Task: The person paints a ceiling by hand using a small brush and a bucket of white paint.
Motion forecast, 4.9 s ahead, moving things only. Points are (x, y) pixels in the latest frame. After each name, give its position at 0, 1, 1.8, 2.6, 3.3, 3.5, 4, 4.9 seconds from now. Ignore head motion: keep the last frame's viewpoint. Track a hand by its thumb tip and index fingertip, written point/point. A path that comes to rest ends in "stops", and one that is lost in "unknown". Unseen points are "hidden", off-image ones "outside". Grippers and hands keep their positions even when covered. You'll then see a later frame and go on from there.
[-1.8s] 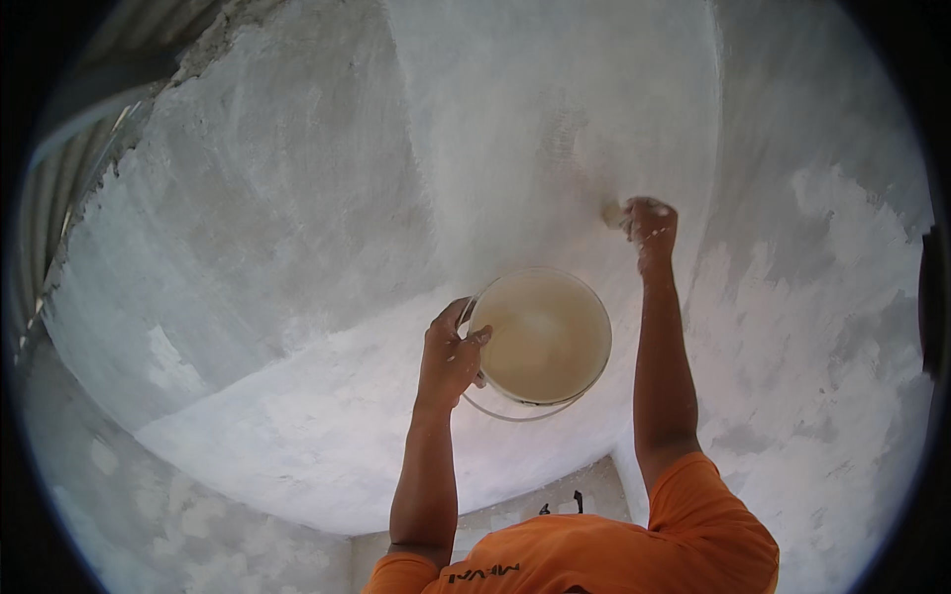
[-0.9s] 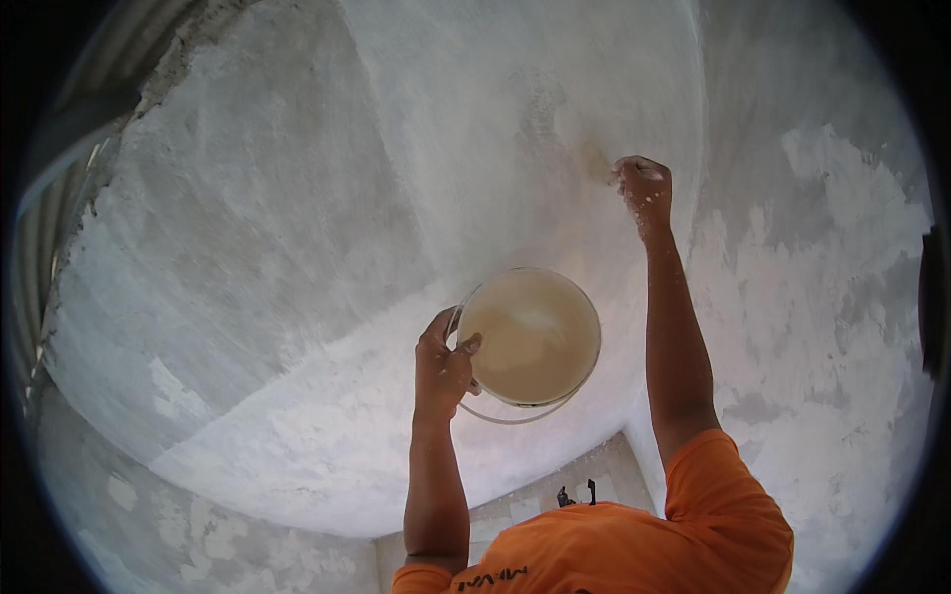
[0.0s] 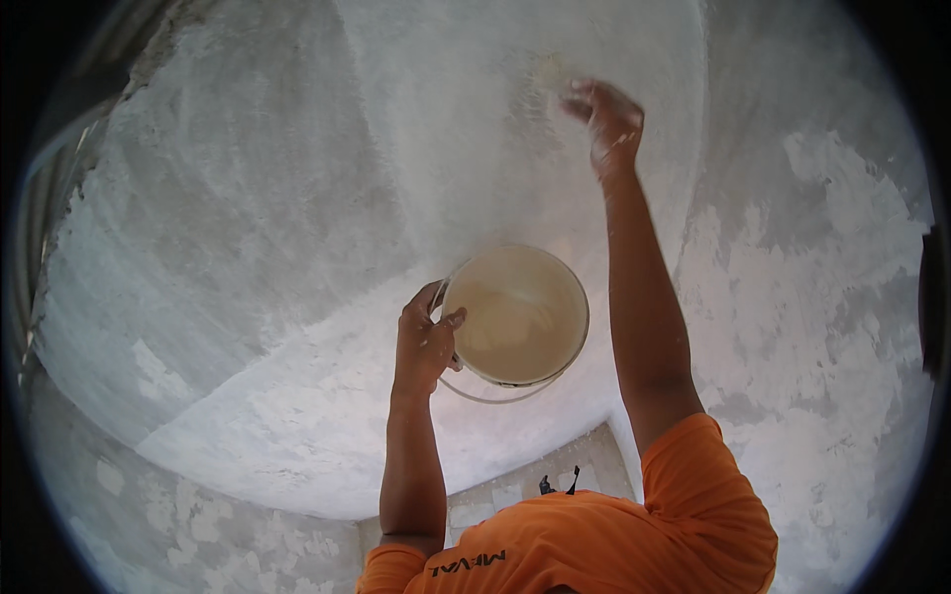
white plastic paint bucket: (514, 315) (513, 317) (507, 332) (492, 349) (457, 404) (453, 403) (443, 392) (461, 407)
small paintbrush: (560, 80) (522, 52) (585, 196) (564, 308) (466, 404) (436, 419) (429, 435) (518, 380)
left hand: (460, 312)/(459, 288) (461, 318)/(459, 295) (458, 330)/(454, 307) (445, 352)/(434, 329) (418, 420)/(395, 404) (416, 421)/(392, 405) (404, 429)/(383, 398) (414, 411)/(402, 387)
right hand: (591, 95)/(579, 93) (554, 50)/(544, 52) (603, 197)/(595, 196) (577, 297)/(574, 295) (481, 416)/(458, 410) (453, 431)/(430, 429) (445, 445)/(428, 442) (549, 360)/(549, 362)

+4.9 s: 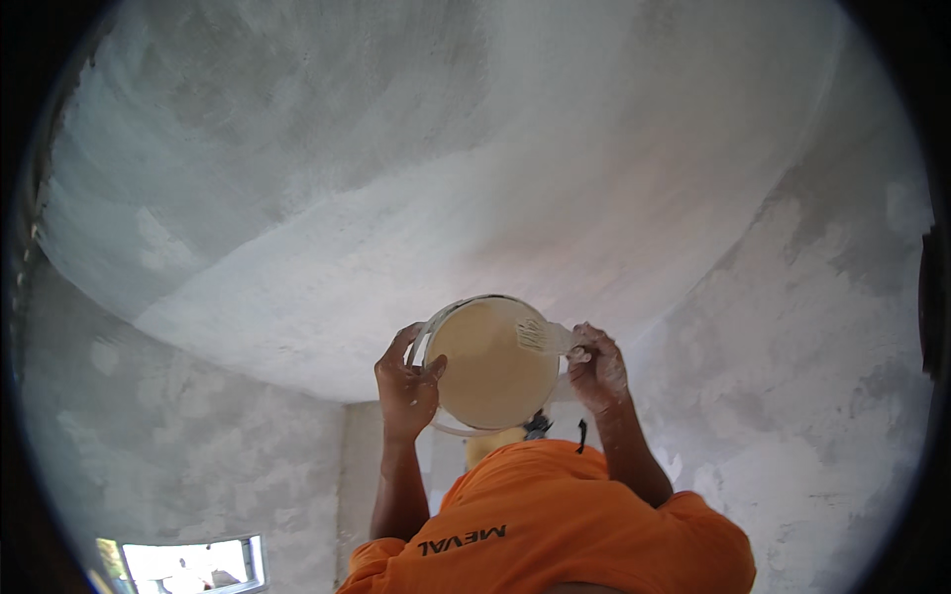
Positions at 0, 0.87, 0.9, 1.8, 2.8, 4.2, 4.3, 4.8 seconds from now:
white plastic paint bucket: (490, 362) (500, 373) (499, 378) (500, 373) (487, 356) (470, 358) stops
small paintbrush: (553, 339) (658, 169) (659, 187) (684, 155) (635, 171) (729, 67) (689, 94) (699, 18)
left hand: (439, 358)/(429, 329) (433, 362)/(435, 326) (432, 363)/(434, 327) (432, 364)/(436, 329) (431, 359)/(421, 327) (422, 364)/(407, 339) stops
right hand: (591, 326)/(589, 329) (681, 188)/(677, 181) (695, 184)/(688, 178) (718, 153)/(707, 147) (663, 161)/(655, 162) (745, 90)/(734, 80) (709, 106)/(702, 99) (732, 41)/(727, 32)

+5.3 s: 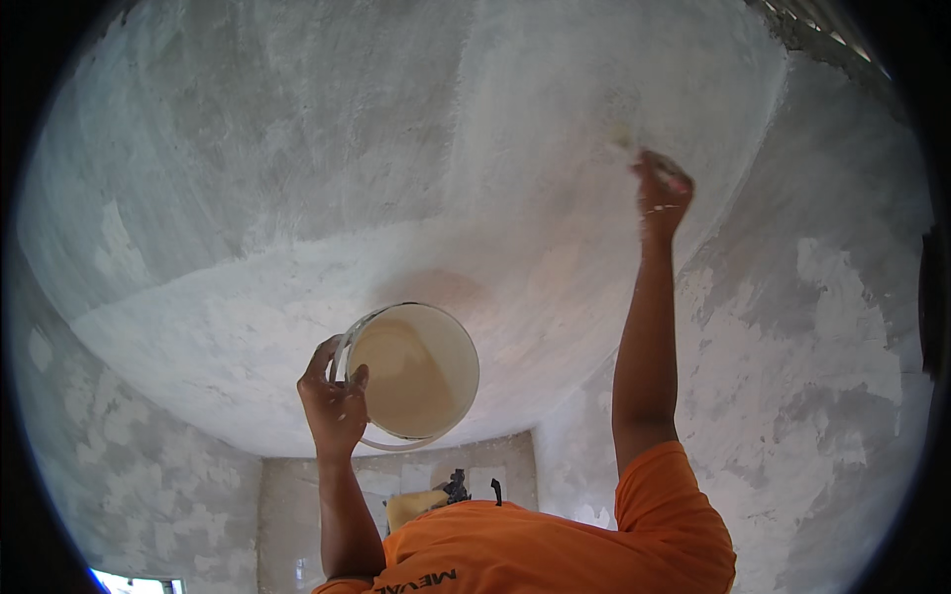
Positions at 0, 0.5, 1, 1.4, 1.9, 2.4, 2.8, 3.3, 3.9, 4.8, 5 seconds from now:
white plastic paint bucket: (410, 373) (408, 377) (404, 369) (455, 338) (483, 365) (468, 347) (458, 346) (448, 352) (436, 345) (430, 344) (420, 345)
small paintbrush: (630, 148) (648, 155) (669, 133) (623, 190) (617, 190) (638, 191) (654, 166) (663, 184) (679, 141) (627, 219) (614, 258)
left hand: (359, 372)/(352, 345) (353, 370)/(346, 343) (351, 368)/(344, 341) (390, 331)/(387, 290) (396, 334)/(398, 272) (393, 362)/(388, 269) (368, 352)/(370, 271) (373, 361)/(367, 273) (367, 354)/(365, 269) (365, 354)/(362, 282) (357, 356)/(352, 296)
right hand: (647, 148)/(646, 149) (669, 152)/(664, 155) (688, 137)/(681, 138) (640, 169)/(635, 174) (645, 166)/(638, 175) (659, 159)/(655, 174) (668, 132)/(662, 144) (683, 154)/(675, 166) (688, 146)/(678, 155) (643, 216)/(633, 217) (642, 260)/(638, 247)

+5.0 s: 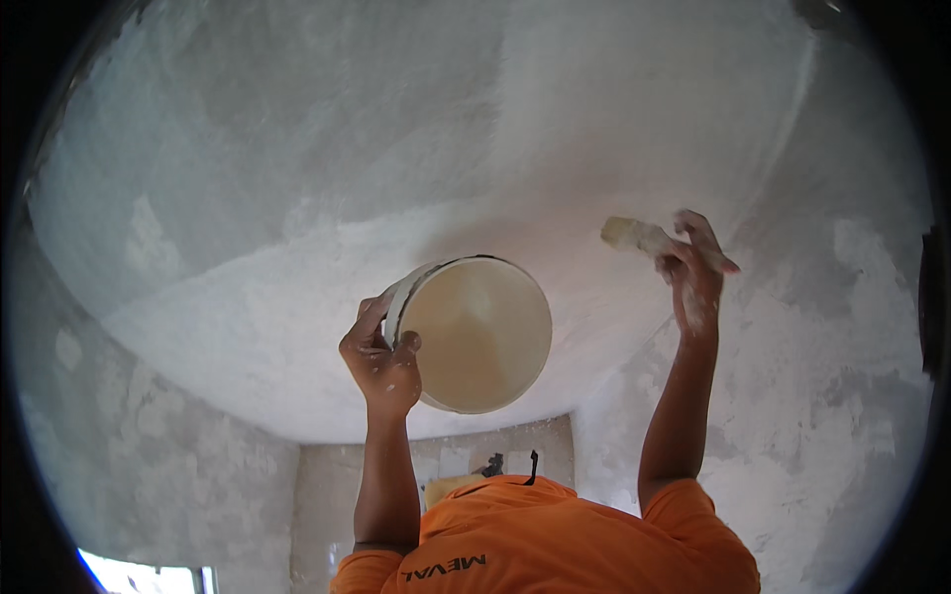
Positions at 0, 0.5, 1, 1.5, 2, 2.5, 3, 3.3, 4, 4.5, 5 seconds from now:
white plastic paint bucket: (471, 333) (443, 347) (449, 357) (464, 356) (461, 360) (456, 359) (474, 356) stops
small paintbrush: (651, 241) (438, 356) (435, 372) (515, 336) (521, 350) (511, 351) (615, 236) (684, 96) (681, 109) (723, 82) (719, 43)
left hand: (410, 347)/(402, 290) (391, 365)/(385, 311) (401, 374)/(394, 322) (409, 368)/(401, 319) (410, 367)/(403, 320) (405, 366)/(398, 319) (416, 355)/(412, 309) (412, 357)/(410, 309) (410, 357)/(403, 308) (417, 354)/(413, 305) (412, 363)/(405, 303)
right hand: (678, 241)/(673, 229) (440, 368)/(431, 351) (437, 376)/(430, 360) (555, 331)/(549, 314) (562, 342)/(550, 336) (558, 347)/(545, 350) (667, 288)/(648, 262) (711, 144)/(706, 126) (722, 117)/(709, 113) (753, 118)/(738, 112) (743, 55)/(733, 58)

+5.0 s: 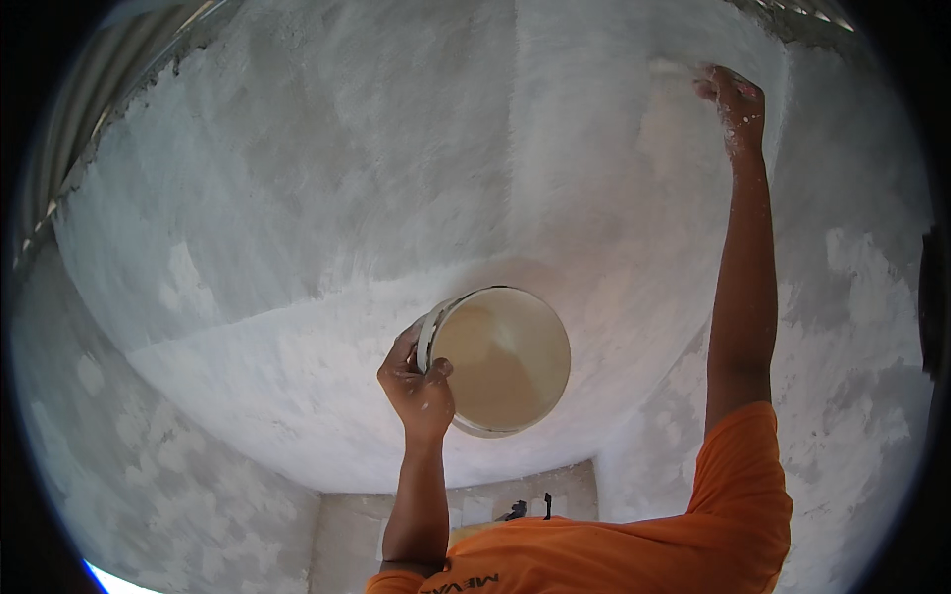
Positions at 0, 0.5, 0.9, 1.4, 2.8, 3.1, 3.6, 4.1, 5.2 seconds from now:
small paintbrush: (682, 71) (666, 113) (645, 188) (634, 187) (675, 109) (657, 231) (652, 80) (595, 328) (610, 162)
right hand: (703, 77)/(696, 82) (691, 114)/(680, 113) (655, 156)/(658, 168) (651, 153)/(653, 166) (692, 99)/(686, 112) (668, 232)/(659, 230) (678, 76)/(673, 86) (619, 305)/(611, 313) (640, 174)/(628, 170)

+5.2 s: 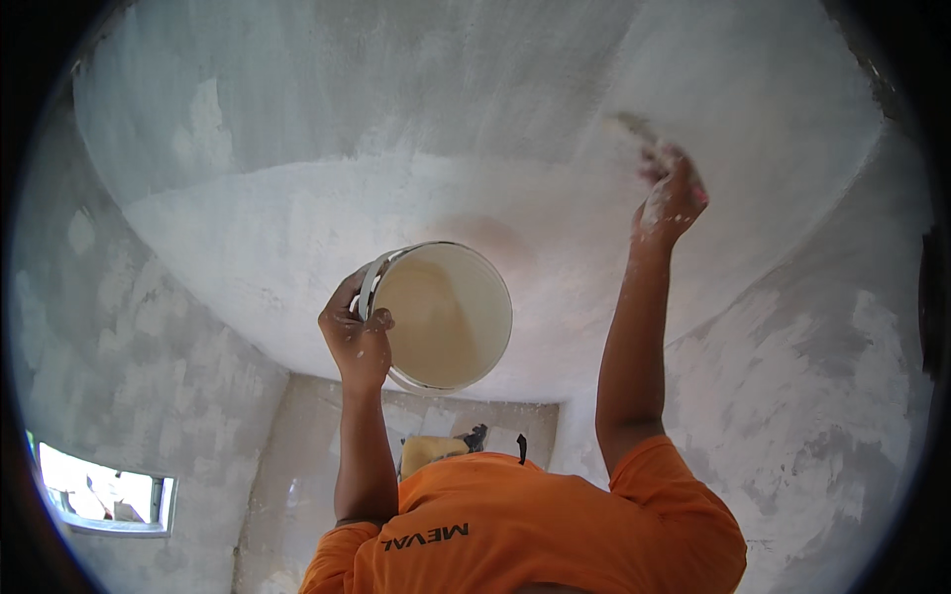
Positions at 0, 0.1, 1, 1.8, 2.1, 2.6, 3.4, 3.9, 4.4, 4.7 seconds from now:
white plastic paint bucket: (438, 316) (439, 316) (408, 319) (410, 309) (440, 260) (559, 107) outside (565, 6) (558, 10) (545, 14)
small paintbrush: (642, 134) (661, 91) (427, 317) (412, 290) (471, 211) (636, 24) outside hidden hidden hidden
left hand: (385, 326)/(382, 269) (385, 327)/(380, 272) (368, 342)/(350, 307) (371, 329)/(355, 294) (393, 276)/(382, 240) (475, 91)/(472, 56) outside outside outside outside
right hand: (671, 158)/(660, 149) (681, 128)/(668, 116) (430, 326)/(413, 318) (426, 293)/(416, 286) (524, 199)/(501, 205) (712, 80)/(674, 52) unknown

